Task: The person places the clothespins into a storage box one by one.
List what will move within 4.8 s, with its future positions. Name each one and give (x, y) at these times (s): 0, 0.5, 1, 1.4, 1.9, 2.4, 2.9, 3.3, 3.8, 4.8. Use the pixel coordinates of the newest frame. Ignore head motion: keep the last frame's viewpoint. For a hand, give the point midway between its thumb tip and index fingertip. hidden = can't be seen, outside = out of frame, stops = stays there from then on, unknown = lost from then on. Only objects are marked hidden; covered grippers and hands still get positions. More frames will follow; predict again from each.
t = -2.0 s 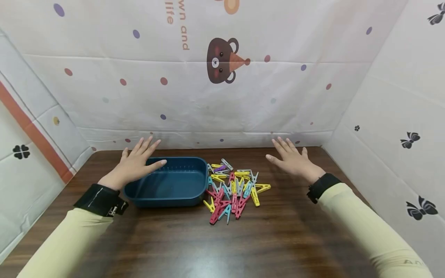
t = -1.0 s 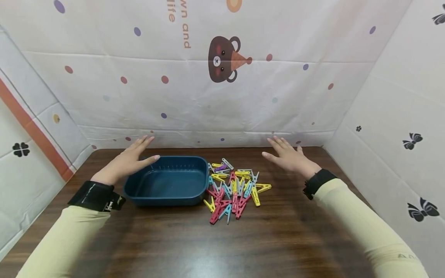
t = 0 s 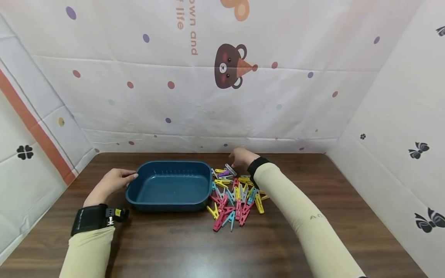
pale grey-blue clothespin: (230, 169) (226, 168) (226, 167) (219, 155) (186, 156) (170, 167) (163, 180) (164, 183) (168, 181) (168, 181)
right hand: (232, 164) (228, 169) (228, 167) (218, 155) (184, 155) (169, 164) (160, 177) (161, 181) (165, 172) (252, 193)

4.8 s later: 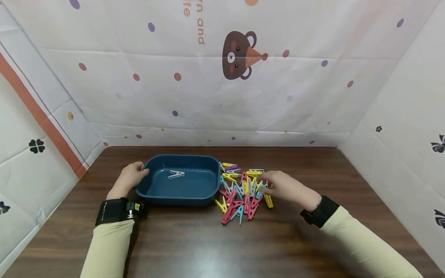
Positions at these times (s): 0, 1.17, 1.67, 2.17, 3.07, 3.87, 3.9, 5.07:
yellow clothespin: (268, 200) (276, 197) (278, 196) (280, 192) (184, 159) (162, 184) stops
right hand: (261, 188) (278, 198) (279, 198) (279, 192) (184, 161) (163, 187) (163, 188) (167, 147)

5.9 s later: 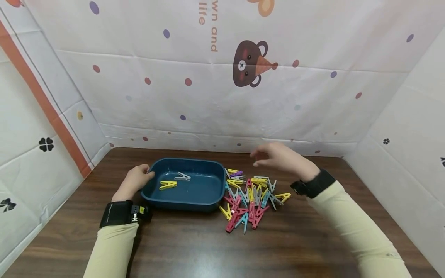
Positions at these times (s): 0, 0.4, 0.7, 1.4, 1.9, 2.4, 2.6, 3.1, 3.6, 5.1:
yellow clothespin: (283, 197) (283, 197) (283, 197) (283, 197) (291, 193) (270, 166) (246, 153) (191, 148) (180, 167) (182, 185)
right hand: (254, 163) (280, 187) (284, 198) (285, 202) (294, 196) (271, 169) (249, 157) (194, 151) (183, 168) (188, 178)

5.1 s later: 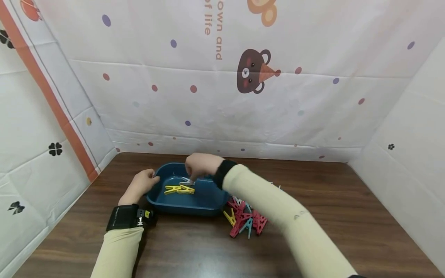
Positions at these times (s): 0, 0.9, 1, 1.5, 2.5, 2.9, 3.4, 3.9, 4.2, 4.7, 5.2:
pale grey-blue clothespin: (280, 206) (280, 206) (280, 206) (279, 206) (277, 188) (229, 162) (185, 177) (170, 193) (168, 197) stops
right hand: (192, 182) (276, 191) (279, 195) (281, 208) (277, 188) (230, 168) (186, 179) (172, 196) (170, 198) (169, 200) (175, 178)

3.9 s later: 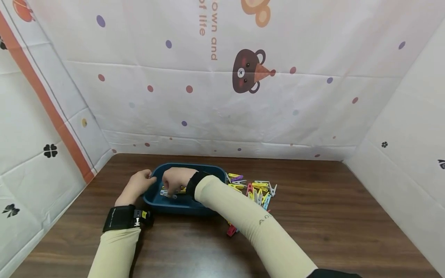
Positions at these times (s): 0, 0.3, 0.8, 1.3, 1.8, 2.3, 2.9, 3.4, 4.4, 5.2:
pale grey-blue clothespin: (273, 190) (273, 190) (273, 190) (273, 190) (273, 190) (273, 190) (273, 190) (275, 191) (236, 158) (174, 189)
right hand: (169, 196) (167, 198) (165, 200) (171, 179) (223, 170) (262, 184) (276, 190) (276, 190) (240, 160) (182, 189)

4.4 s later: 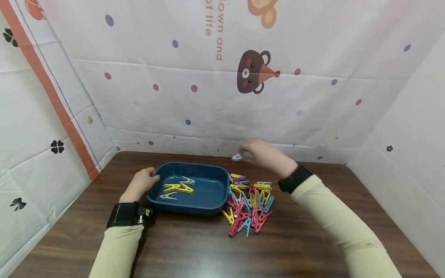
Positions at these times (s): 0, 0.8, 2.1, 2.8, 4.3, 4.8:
pale grey-blue clothespin: (238, 157) (177, 186) (179, 195) stops
pale grey-blue clothespin: (264, 183) (264, 183) (264, 183) (264, 183) (245, 157) (181, 166)
right hand: (242, 159) (185, 187) (206, 173) (271, 179) (249, 159) (185, 166)

